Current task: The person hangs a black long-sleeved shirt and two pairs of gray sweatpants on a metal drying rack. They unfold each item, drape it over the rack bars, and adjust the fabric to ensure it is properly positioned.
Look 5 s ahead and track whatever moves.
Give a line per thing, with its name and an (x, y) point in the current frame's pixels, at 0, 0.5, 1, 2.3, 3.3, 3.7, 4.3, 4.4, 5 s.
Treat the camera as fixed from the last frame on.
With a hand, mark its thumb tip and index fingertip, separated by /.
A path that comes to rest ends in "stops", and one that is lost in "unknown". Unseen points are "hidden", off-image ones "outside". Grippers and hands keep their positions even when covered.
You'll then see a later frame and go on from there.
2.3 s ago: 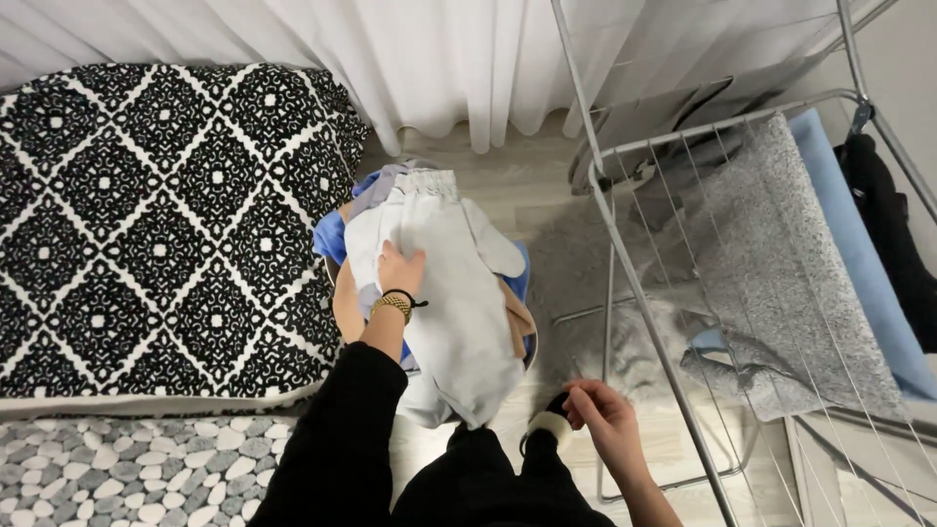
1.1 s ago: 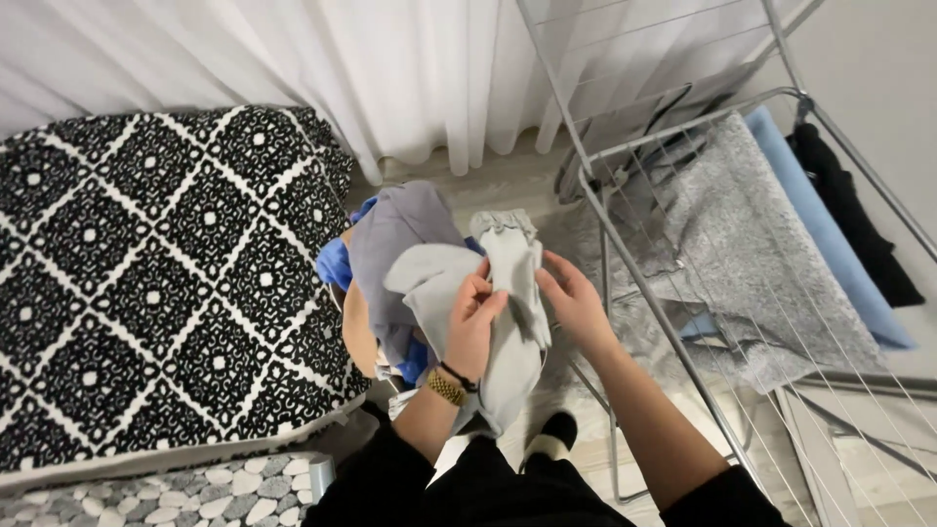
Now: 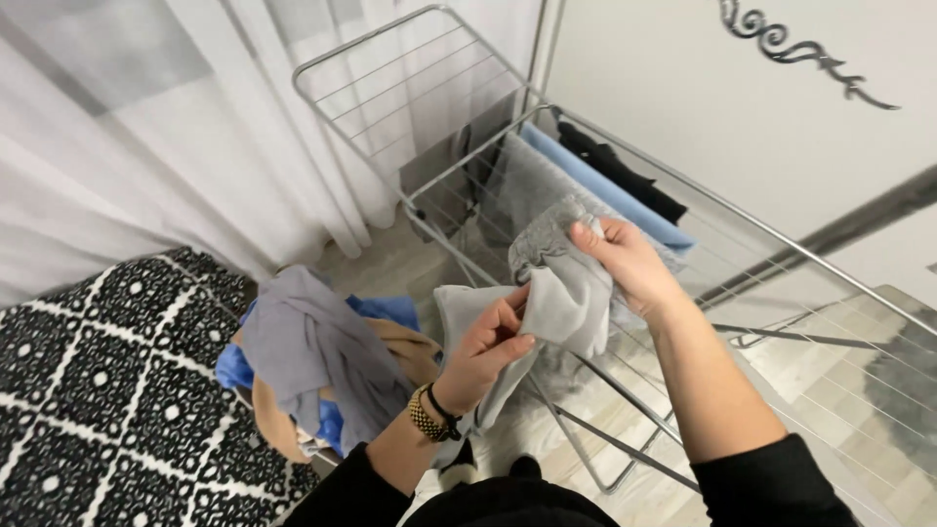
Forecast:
light gray sweatpants: (542, 305) (669, 329) (718, 355) (737, 298) (708, 272) (702, 286) (691, 277) (692, 273) (764, 214)
left hand: (531, 337)/(507, 341) (649, 303)/(640, 280) (801, 289)/(780, 228) (687, 187)/(696, 163) (670, 134)/(620, 109) (664, 121)/(664, 136) (620, 172)/(651, 155) (629, 178)/(662, 163) (719, 126)/(743, 112)
right hand: (573, 225)/(573, 243) (704, 219)/(707, 219) (781, 240)/(780, 227) outside (929, 181)/(932, 200) (926, 183)/(907, 196) (883, 212)/(890, 190) (889, 207)/(887, 184) outside

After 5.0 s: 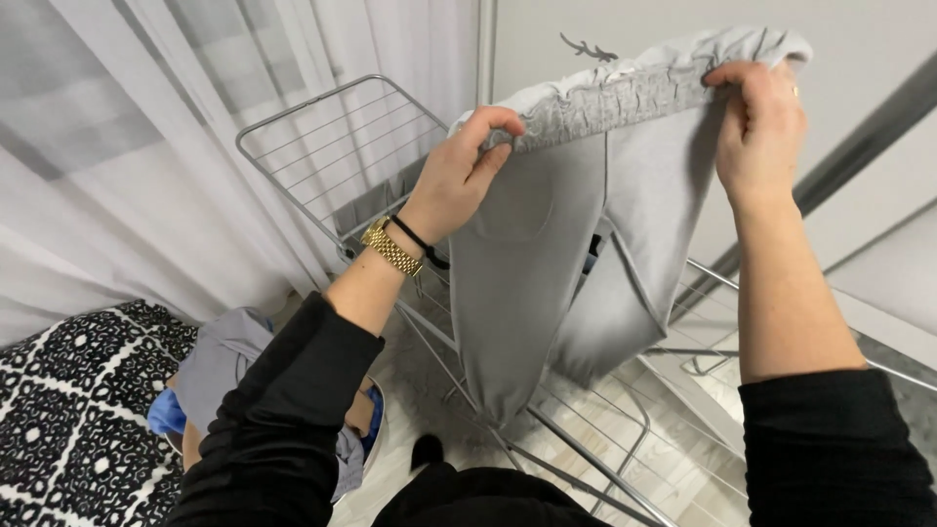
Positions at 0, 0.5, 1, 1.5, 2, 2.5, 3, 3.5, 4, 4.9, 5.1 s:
light gray sweatpants: (574, 220) (499, 169) (426, 167) (393, 186) (389, 196) (391, 205) (390, 204) (393, 209) (391, 211) (392, 228) (393, 228)
left hand: (503, 147)/(518, 135) (429, 114)/(440, 102) (375, 127)/(379, 116) (353, 165)/(356, 157) (343, 183)/(337, 169) (350, 190)/(340, 177) (355, 191)/(336, 172) (354, 191)/(340, 178) (344, 258)/(328, 263) (403, 345)/(402, 350) (403, 355)/(400, 358)
right hand: (744, 105)/(713, 82) (608, 64)/(579, 52) (502, 85)/(483, 81) (449, 120)/(436, 122) (413, 137)/(403, 138) (403, 150)/(396, 146) (395, 148)/(410, 135) (399, 163)/(403, 154) (451, 165)/(454, 167) (447, 245)/(464, 233) (443, 240)/(455, 240)

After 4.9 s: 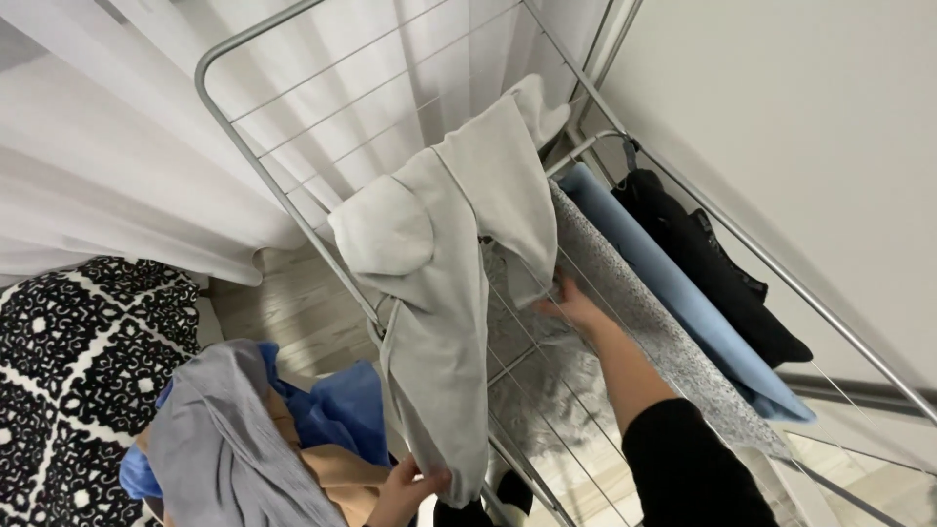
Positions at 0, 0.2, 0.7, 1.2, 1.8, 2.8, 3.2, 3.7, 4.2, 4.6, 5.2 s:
light gray sweatpants: (451, 249) (452, 245) (456, 266) (458, 281) (465, 230) (483, 253) (497, 278) (481, 273) (417, 185) (390, 106) (424, 152)
left hand: (447, 468)/(444, 450) (445, 478)/(440, 458) (435, 493)/(434, 463) (485, 450)/(463, 390) (551, 341)/(551, 341) (544, 357)/(550, 364) (498, 421)/(440, 384) (453, 434)/(468, 415) (113, 99)/(151, 112) outside (259, 57)/(263, 64)
right hand: (532, 301)/(558, 265) (526, 287)/(541, 270) (565, 276)/(567, 274) (571, 268)/(575, 277) (537, 303)/(539, 292) (597, 295)/(565, 304) (653, 334)/(617, 329) (713, 273)/(693, 264) outside outside outside/(621, 2)

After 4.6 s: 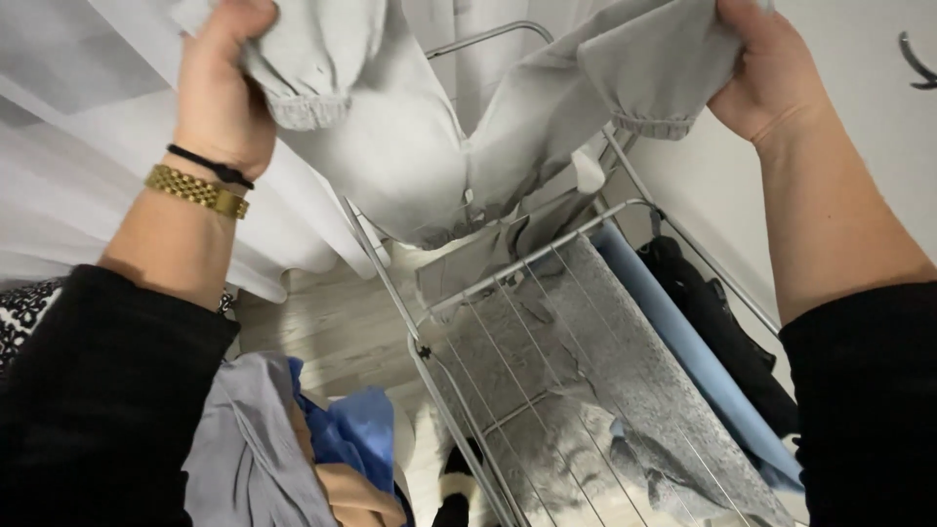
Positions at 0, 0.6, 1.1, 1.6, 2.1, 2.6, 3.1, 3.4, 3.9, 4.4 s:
light gray sweatpants: (461, 161) (475, 198) (502, 214) (490, 255) (491, 247) (502, 240) (533, 234) stops
left hand: (267, 16)/(256, 15) (364, 113)/(364, 118) (411, 212)/(409, 205) (477, 323)/(472, 314) (479, 349)/(483, 349) (533, 276)/(534, 272) (538, 170)/(556, 174) (531, 172)/(542, 177) stops
right hand: outside/(704, 5) (654, 90)/(651, 96) (634, 148)/(642, 153) (619, 224)/(629, 224) (637, 262)/(642, 235) (646, 259)/(642, 250) (635, 348)/(642, 330) (634, 352)/(646, 345) stops

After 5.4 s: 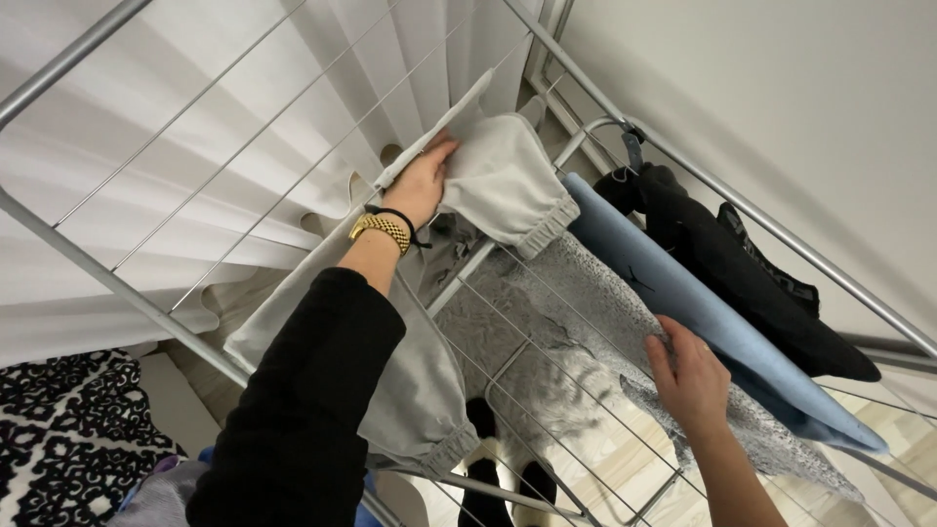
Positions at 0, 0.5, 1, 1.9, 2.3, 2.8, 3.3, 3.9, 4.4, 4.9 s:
light gray sweatpants: (454, 220) (455, 220) (449, 220) (442, 216) (439, 217) (435, 234) (405, 282) (393, 254) (391, 250) (390, 247)
left hand: (440, 166)/(460, 138) (436, 166)/(470, 150) (427, 178)/(460, 156) (415, 203)/(423, 188) (415, 190)/(418, 165) (431, 200)/(438, 179) (356, 288)/(380, 263) (317, 296)/(332, 272) (325, 288)/(339, 262) (331, 278)/(344, 273)

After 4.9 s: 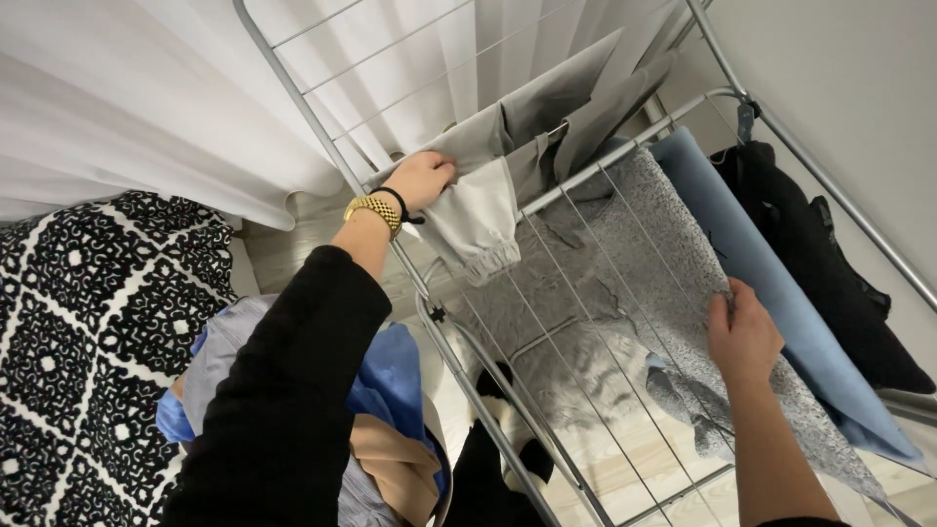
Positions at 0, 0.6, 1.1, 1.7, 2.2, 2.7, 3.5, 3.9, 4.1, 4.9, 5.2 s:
left hand: (451, 164)/(457, 169) (444, 174)/(433, 192) (436, 161)/(438, 176) (414, 192)/(411, 197) (425, 190)/(428, 179) (436, 158)/(430, 189) (491, 277)/(457, 238) (467, 416)/(435, 364) (451, 471)/(421, 417) (486, 296)/(449, 248) (478, 216)/(440, 170)
right hand: (722, 296)/(729, 282) (721, 297)/(729, 282) (723, 297)/(730, 283) (721, 297)/(731, 282) (722, 297)/(730, 283) (721, 299)/(730, 283) (717, 334)/(744, 304) (726, 395)/(748, 365) (740, 431)/(767, 399) (598, 246)/(609, 199) (544, 159)/(557, 108)

